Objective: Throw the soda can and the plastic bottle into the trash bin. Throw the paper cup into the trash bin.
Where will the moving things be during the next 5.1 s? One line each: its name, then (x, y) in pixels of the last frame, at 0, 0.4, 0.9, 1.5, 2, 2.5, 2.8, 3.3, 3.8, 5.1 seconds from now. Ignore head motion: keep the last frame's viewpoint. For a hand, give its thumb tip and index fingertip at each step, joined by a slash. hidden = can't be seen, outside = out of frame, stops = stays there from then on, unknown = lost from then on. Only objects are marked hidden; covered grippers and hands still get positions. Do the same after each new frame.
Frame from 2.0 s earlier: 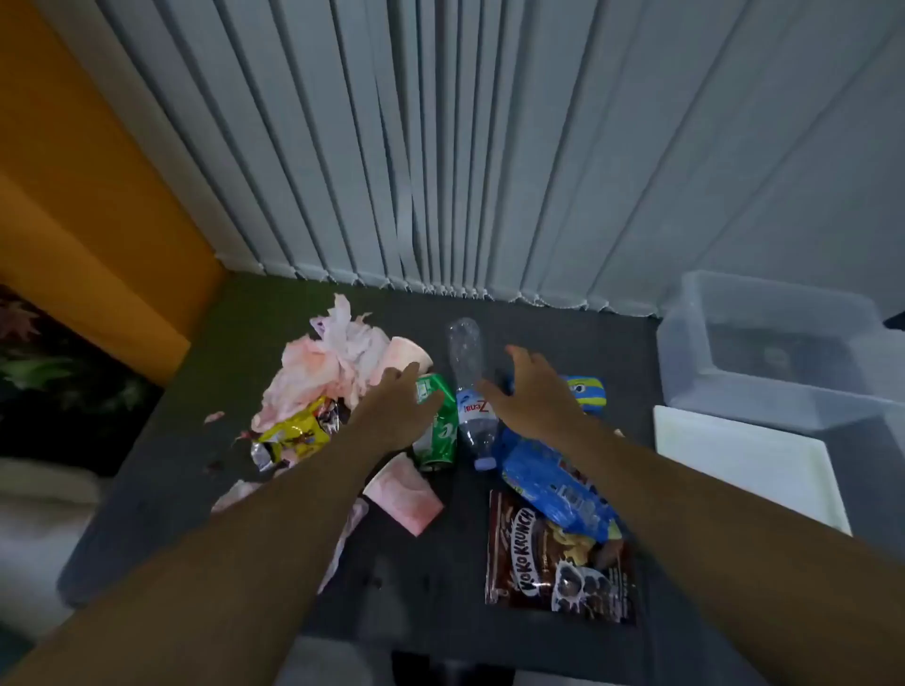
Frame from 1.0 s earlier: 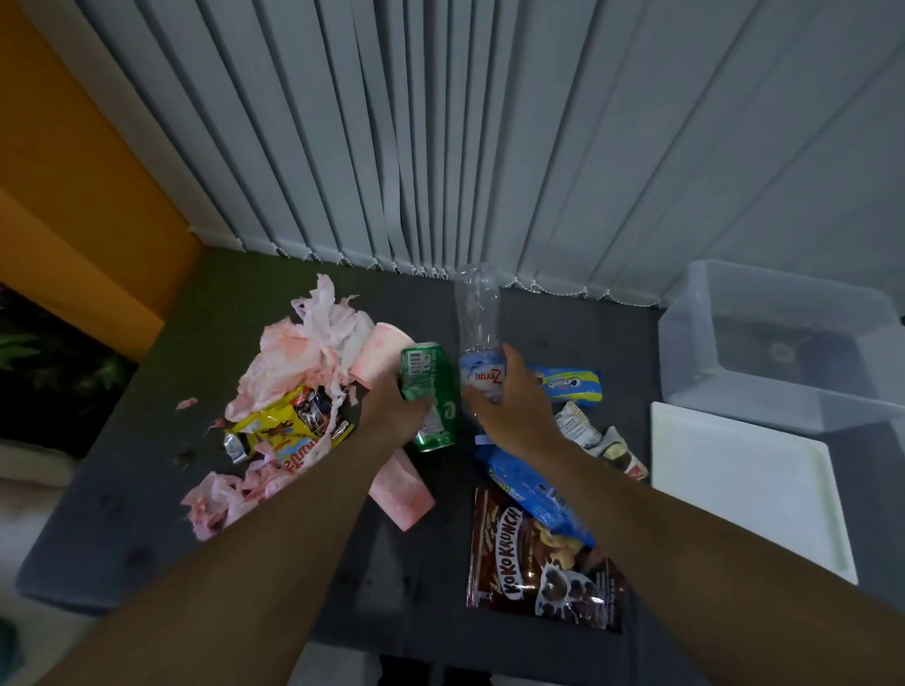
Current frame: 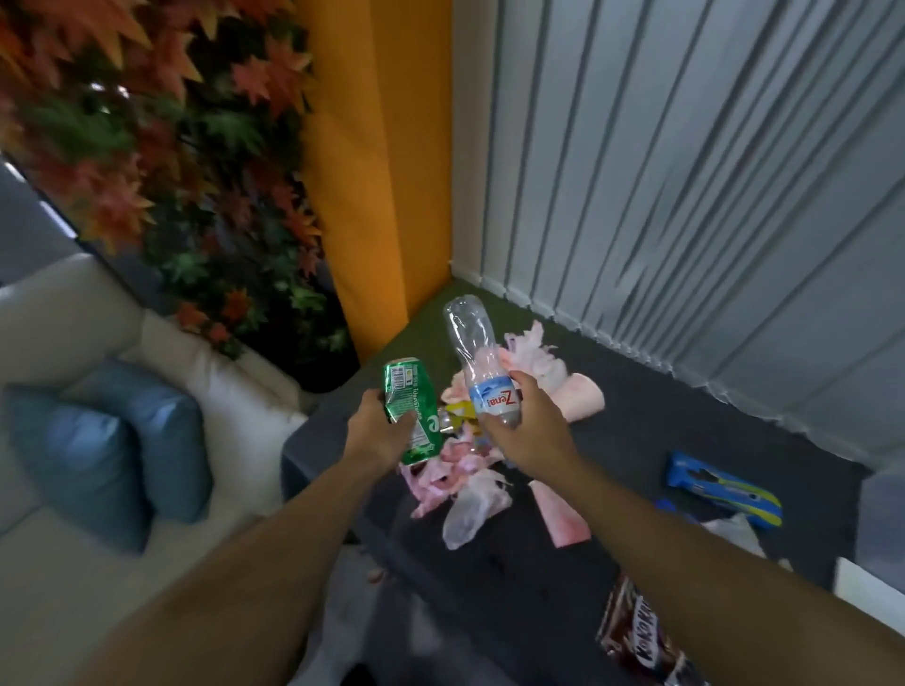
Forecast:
green soda can: (413, 409) (263, 477) (185, 584) (200, 638) hidden hidden hidden hidden hidden hidden
clear plastic bottle with blue label: (482, 365) (316, 417) (232, 531) (229, 597) hidden hidden hidden hidden hidden hidden
pink paper cup: (575, 399) (575, 399) (575, 399) (575, 399) (575, 399) (575, 399) (575, 399) (575, 399) (575, 399) (514, 392)
pink paper cup: (561, 513) (561, 513) (561, 513) (561, 513) (561, 513) (561, 513) (561, 513) (561, 513) (561, 513) (563, 452)
left hand: (410, 409)/(387, 395) (263, 480)/(249, 473) (184, 583)/(172, 595) (203, 635)/(191, 649) (189, 606)/(173, 598) (183, 533)/(170, 512) (228, 481)/(215, 452) (402, 421)/(391, 391) (534, 416)/(522, 391) (523, 409)/(501, 376)
right hand: (479, 413)/(505, 373) (328, 461)/(350, 417) (247, 563)/(264, 520) (235, 615)/(255, 581) (221, 589)/(243, 555) (196, 524)/(223, 485) (242, 473)/(269, 435) (436, 409)/(456, 385) (551, 483)/(580, 444) (561, 456)/(583, 420)

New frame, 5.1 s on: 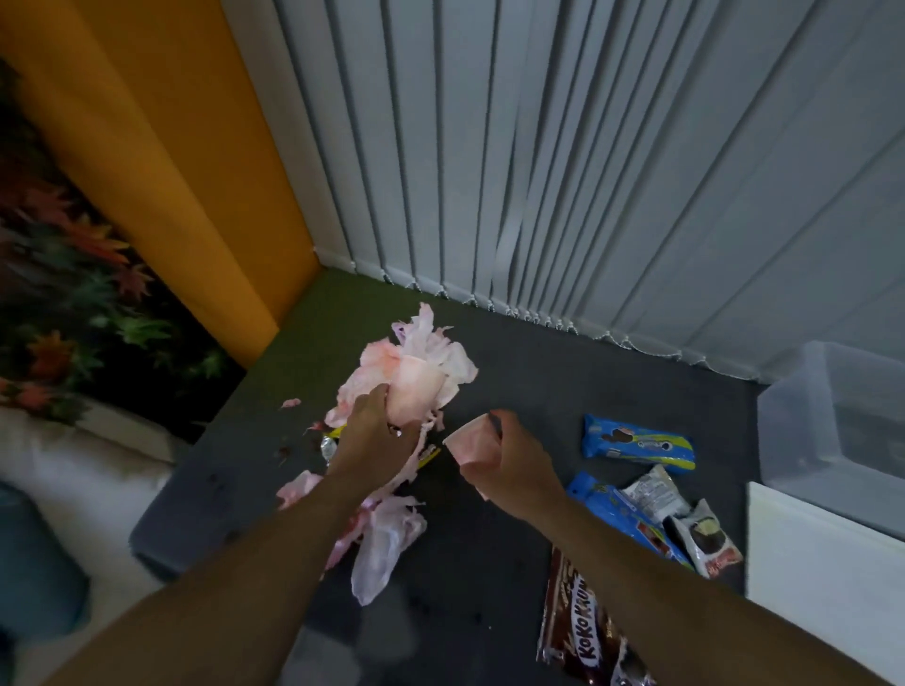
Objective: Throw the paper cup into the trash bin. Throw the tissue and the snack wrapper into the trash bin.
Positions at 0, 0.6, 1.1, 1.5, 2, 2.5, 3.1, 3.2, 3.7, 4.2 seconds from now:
pink paper cup: (414, 390) (209, 503) outside outside outside outside outside outside hidden hidden
pink paper cup: (477, 447) (299, 475) (171, 619) (194, 672) outside outside outside outside hidden hidden
left hand: (416, 421)/(386, 385) (175, 568)/(135, 552) outside outside outside outside outside outside (201, 473)/(182, 430) (310, 436)/(288, 395)
right hand: (466, 467)/(486, 415) (242, 529)/(266, 461) outside/(65, 648) outside outside outside/(46, 648) outside/(52, 522) (22, 581)/(91, 497) (257, 470)/(298, 414) (376, 431)/(404, 381)

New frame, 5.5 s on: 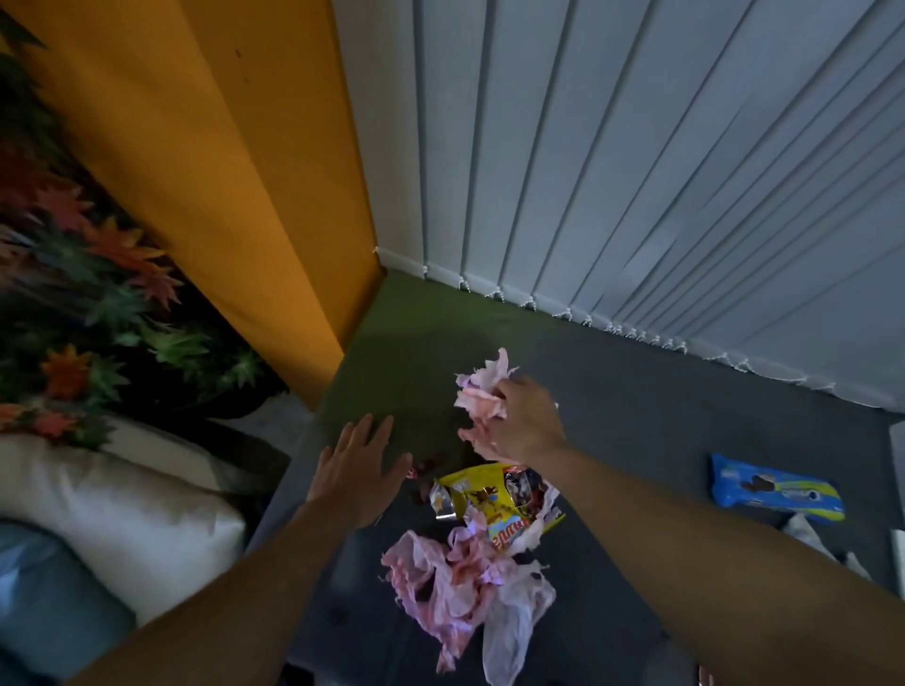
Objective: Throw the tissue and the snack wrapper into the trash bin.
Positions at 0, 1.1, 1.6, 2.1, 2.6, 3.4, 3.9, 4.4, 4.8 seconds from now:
crumpled pink and white tissue: (488, 403) (562, 458) (540, 497) (561, 502) (581, 502) (554, 499) (561, 505) (504, 475) (381, 521)
yellow snack wrapper with tissue scraps: (491, 501) (497, 500) (464, 544) (492, 559) (535, 597) (505, 570) (499, 537) (411, 524) (264, 593)
left hand: (408, 449)/(388, 409) (495, 502)/(479, 490) (485, 582)/(446, 521) (492, 604)/(479, 554) (539, 644)/(522, 560) (506, 609)/(488, 570) (503, 583)/(492, 560) (423, 595)/(421, 597) outside/(246, 678)
right hand: (476, 422)/(492, 403) (583, 480)/(578, 445) (537, 572)/(552, 501) (563, 537)/(580, 515) (584, 586)/(586, 524) (576, 543)/(547, 491) (574, 524)/(571, 526) (520, 499)/(534, 503) (371, 566)/(383, 553)

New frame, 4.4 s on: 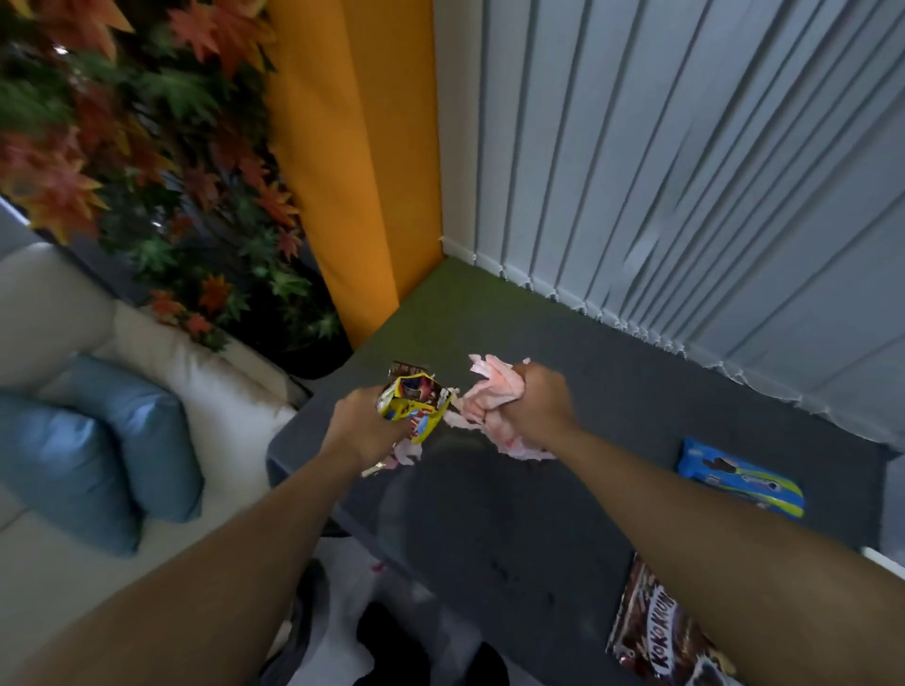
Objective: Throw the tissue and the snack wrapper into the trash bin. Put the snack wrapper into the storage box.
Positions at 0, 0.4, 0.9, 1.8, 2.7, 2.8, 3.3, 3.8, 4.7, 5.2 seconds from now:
crumpled pink and white tissue: (493, 402) (393, 405) (234, 472) (247, 590) (244, 629) (244, 629) (244, 629) (244, 629) hidden hidden
yellow snack wrapper with tissue scraps: (413, 402) (310, 419) (167, 499) (202, 615) (213, 611) (213, 611) (213, 611) hidden hidden hidden
left hand: (406, 425)/(403, 421) (292, 449)/(285, 439) (125, 531)/(100, 537) (189, 611)/(174, 626) (163, 616)/(151, 606) (156, 608)/(143, 597) (110, 529)/(95, 507) (237, 412)/(226, 379) (600, 440)/(603, 390) (732, 466)/(721, 420)
right hand: (491, 390)/(502, 399) (377, 399)/(387, 397) (180, 461)/(203, 465) (216, 596)/(229, 577) (193, 600)/(214, 568) (185, 588)/(208, 556) (140, 512)/(180, 470) (275, 413)/(317, 375) (661, 486)/(705, 460) (761, 531)/(796, 499)

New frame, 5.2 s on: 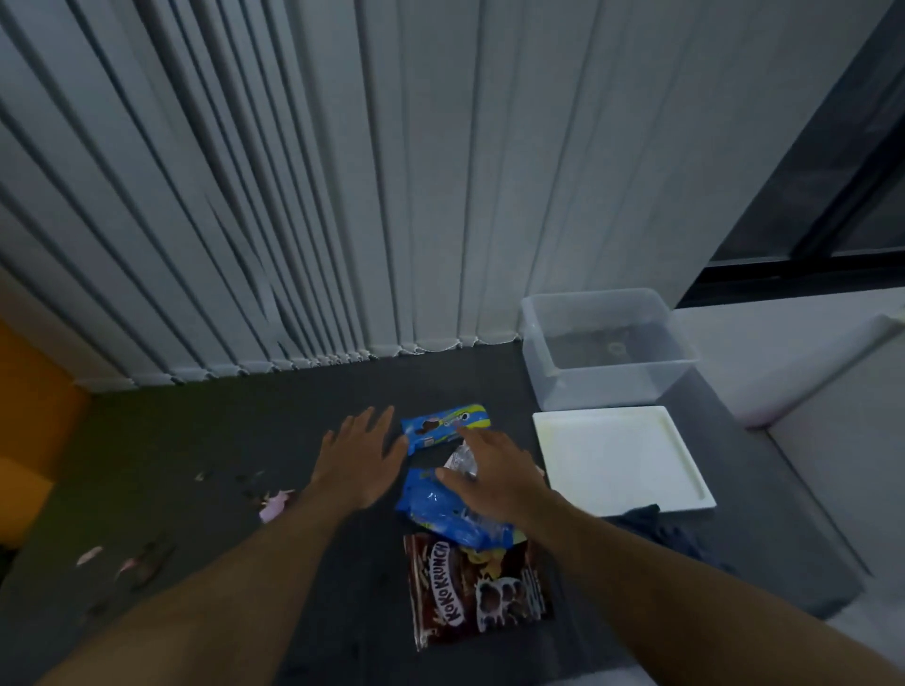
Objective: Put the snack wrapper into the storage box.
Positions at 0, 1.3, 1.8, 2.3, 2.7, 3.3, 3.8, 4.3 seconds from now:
large blue snack pack: (450, 512) (489, 442) (555, 341) (552, 352) stops
slim blue and yellow cookie pack: (445, 426) (462, 416) (443, 377) (464, 354) (464, 356) (555, 295) (601, 326) (594, 354)
left hand: (403, 435)/(388, 402) (442, 438)/(441, 408) (443, 397)/(427, 385) (466, 370)/(451, 354) (468, 370)/(452, 357) (562, 309)/(539, 284) (609, 340)/(595, 322) (602, 368)/(578, 353)
right hand: (440, 468)/(459, 424) (506, 470)/(509, 430) (559, 358)/(571, 324) (557, 355)/(556, 337) (542, 376)/(546, 348) (627, 323)/(650, 298) (640, 319)/(659, 302) (637, 318)/(657, 302)

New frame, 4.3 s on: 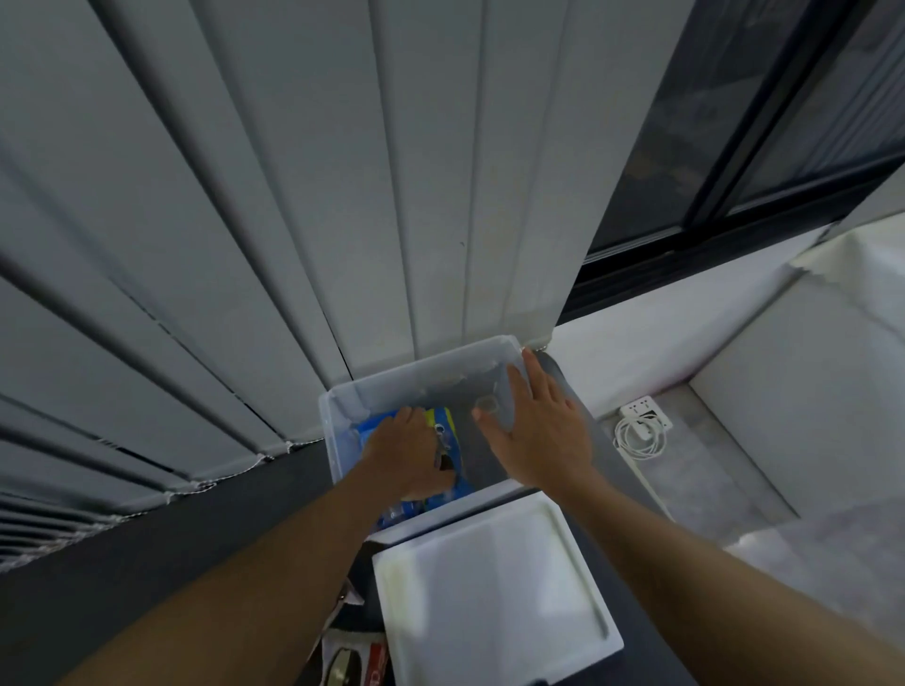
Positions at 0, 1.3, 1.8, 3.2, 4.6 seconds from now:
red and white Choco Pie packet: (318, 605) (318, 605) (318, 605) (262, 469) (447, 433)
red and white Choco Pie packet: (352, 662) (352, 662) (345, 676) (451, 412) (481, 410)
left hand: (454, 469)/(427, 440) (284, 547)/(261, 489) (276, 634)/(258, 570) (280, 458)/(262, 455) (449, 436)/(436, 415)
right hand: (480, 404)/(513, 359) (331, 543)/(348, 476) outside/(316, 663) (437, 443)/(445, 402) (529, 396)/(535, 364)

